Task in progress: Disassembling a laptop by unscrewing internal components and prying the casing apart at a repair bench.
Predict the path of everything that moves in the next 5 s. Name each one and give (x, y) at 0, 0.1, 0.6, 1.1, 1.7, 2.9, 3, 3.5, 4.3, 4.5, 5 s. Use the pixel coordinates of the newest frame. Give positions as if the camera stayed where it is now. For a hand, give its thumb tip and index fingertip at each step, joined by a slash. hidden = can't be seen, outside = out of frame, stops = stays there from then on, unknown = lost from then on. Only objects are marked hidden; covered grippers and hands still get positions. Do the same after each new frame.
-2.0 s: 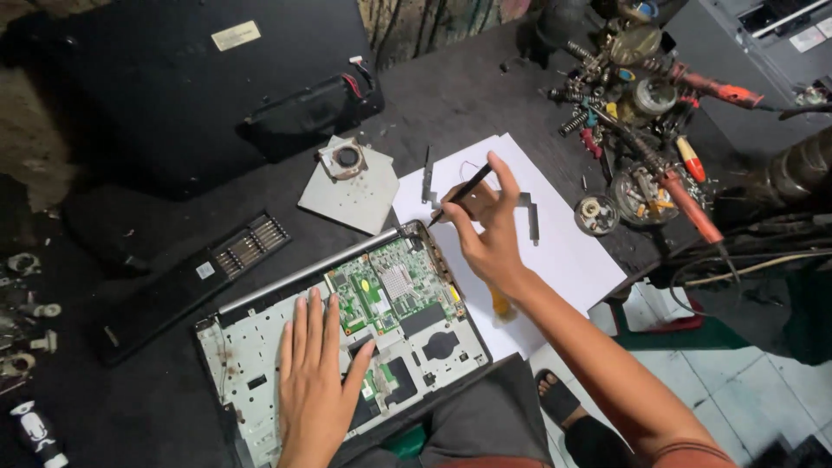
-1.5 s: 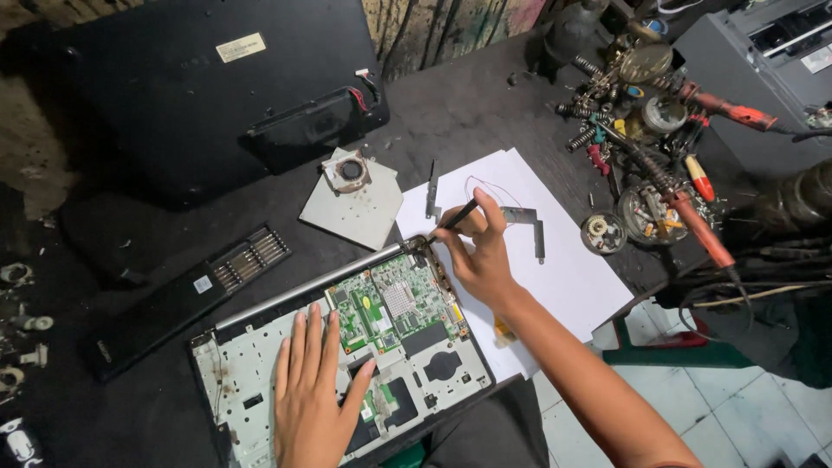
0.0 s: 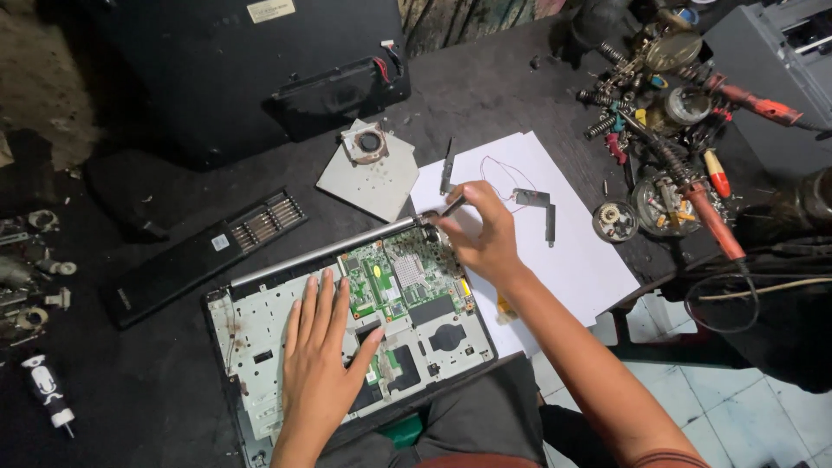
left hand: (382, 335)/(345, 278) (380, 337)/(344, 279) (379, 336)/(345, 281) (380, 333)/(343, 282) (379, 336)/(343, 281) (377, 337)/(341, 281) (378, 338)/(341, 282) (379, 335)/(350, 290) (352, 249)/(325, 217) (359, 269)/(331, 230) (364, 275)/(342, 232)
right hand: (433, 220)/(466, 187) (439, 217)/(470, 188) (445, 212)/(477, 184) (444, 209)/(486, 173) (444, 212)/(487, 174) (450, 211)/(485, 179) (444, 215)/(480, 183) (439, 212)/(480, 175) (446, 213)/(479, 181) (446, 210)/(483, 171) (445, 209)/(489, 166)

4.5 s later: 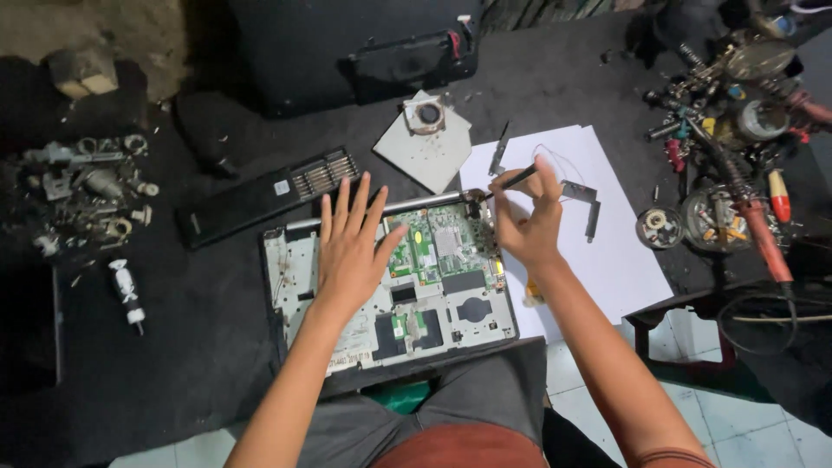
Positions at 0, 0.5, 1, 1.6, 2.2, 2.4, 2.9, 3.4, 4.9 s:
black precision screwdriver: (512, 181) (513, 181) (515, 183) (509, 185) (547, 161) (546, 162) (547, 161) (547, 162) (407, 188)
left hand: (407, 230)/(387, 191) (411, 236)/(396, 194) (418, 242)/(401, 198) (418, 241)/(401, 199) (414, 227)/(408, 209) (440, 217)/(438, 206) (498, 192)/(496, 195) (454, 153)/(452, 155) (430, 298)/(415, 256)
right hand: (496, 189)/(542, 154) (496, 188)/(549, 151) (498, 189)/(548, 157) (494, 188)/(546, 155) (541, 160)/(604, 130) (537, 160)/(598, 129) (538, 161)/(596, 128) (540, 160)/(603, 129) (397, 199)/(420, 156)

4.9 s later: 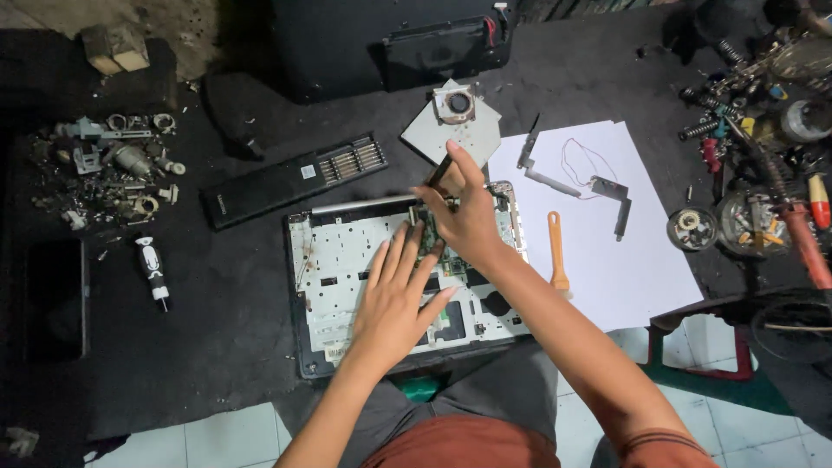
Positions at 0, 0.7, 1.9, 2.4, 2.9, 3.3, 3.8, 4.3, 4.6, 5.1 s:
black precision screwdriver: (437, 177) (432, 181) (419, 195) (424, 188) (426, 186) (432, 177) (514, 166) (553, 181) (564, 156) (603, 171)
left hand: (455, 289)/(441, 246) (453, 288)/(441, 245) (454, 290)/(441, 247) (453, 290)/(440, 249) (453, 291)/(440, 250) (454, 292)/(440, 250) (436, 260)/(431, 237) (474, 223)/(482, 223) (490, 190)/(498, 193) (485, 175)/(485, 168)
right hand: (425, 188)/(454, 144) (421, 196)/(442, 154) (415, 199)/(414, 165) (424, 200)/(427, 161) (425, 198)/(430, 159) (430, 190)/(448, 141) (498, 174)/(584, 110) (538, 187)/(634, 130) (552, 161)/(640, 112) (587, 173)/(678, 138)

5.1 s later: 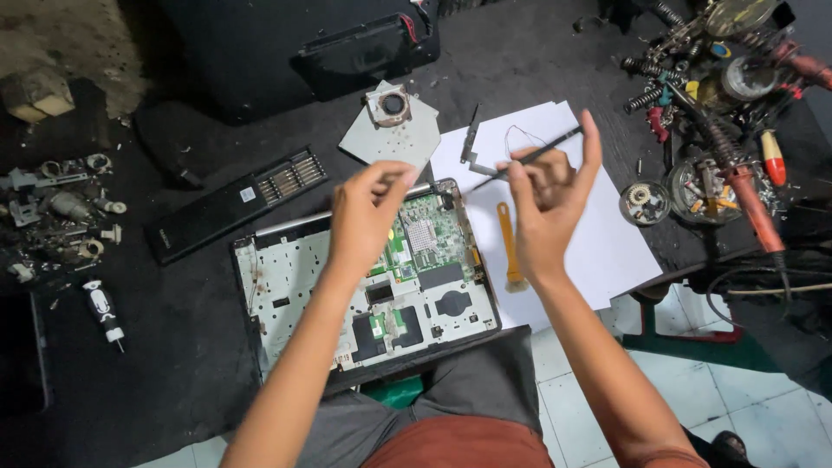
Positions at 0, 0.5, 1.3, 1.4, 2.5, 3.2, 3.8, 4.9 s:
black precision screwdriver: (525, 159) (548, 180) (567, 195) (550, 220) (511, 248) (462, 233) (441, 242) (449, 242)
left hand: (412, 177)/(413, 170) (404, 159)/(403, 159) (382, 294)/(350, 252) (382, 293)/(341, 251) (399, 290)/(380, 244) (426, 285)/(416, 240) stops
right hand: (511, 162)/(591, 117) (548, 182)/(613, 149) (563, 190)/(541, 168) (526, 214)/(505, 195) (497, 258)/(548, 192) (452, 237)/(485, 198) (440, 246)/(448, 209) (446, 255)/(456, 215)

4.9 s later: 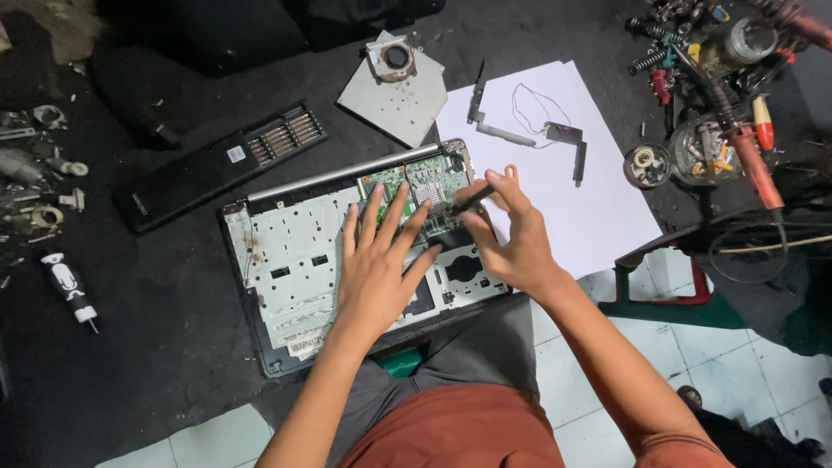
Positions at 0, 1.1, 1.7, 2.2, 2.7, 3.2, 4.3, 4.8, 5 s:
black precision screwdriver: (471, 200) (469, 203) (469, 207) (472, 209) (490, 213) (473, 236) (503, 239) (437, 149) (435, 148)
left hand: (441, 248)/(429, 203) (442, 249)/(429, 204) (442, 250)/(429, 203) (442, 249)/(431, 202) (434, 248)/(430, 232) (411, 225)/(416, 224) (438, 236)/(429, 191) (446, 256)/(430, 207) (444, 255)/(429, 207)
right hand: (463, 217)/(485, 168) (458, 219)/(491, 163) (463, 217)/(485, 169) (464, 217)/(497, 178) (475, 223)/(554, 175) (461, 246)/(525, 199) (484, 252)/(560, 220) (424, 159)/(464, 105) (422, 160)/(459, 106)

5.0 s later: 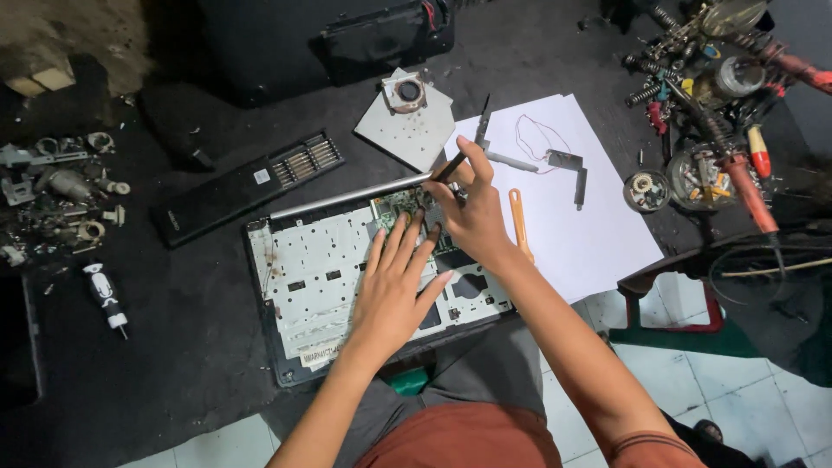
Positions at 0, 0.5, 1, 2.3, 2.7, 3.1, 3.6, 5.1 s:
black precision screwdriver: (442, 174) (435, 182) (425, 187) (437, 184) (454, 178) (444, 176) (438, 184) (470, 175)
left hand: (450, 273)/(436, 229) (451, 273)/(436, 228) (449, 272)/(436, 227) (451, 273)/(435, 228) (451, 273)/(437, 230) (452, 274)/(438, 234) (450, 274)/(438, 232) (398, 118)/(384, 136)
right hand: (430, 185)/(464, 137) (427, 198)/(444, 154) (426, 199)/(426, 161) (434, 193)/(447, 152) (447, 188)/(488, 146) (443, 186)/(468, 140) (434, 191)/(454, 147) (458, 181)/(511, 139)

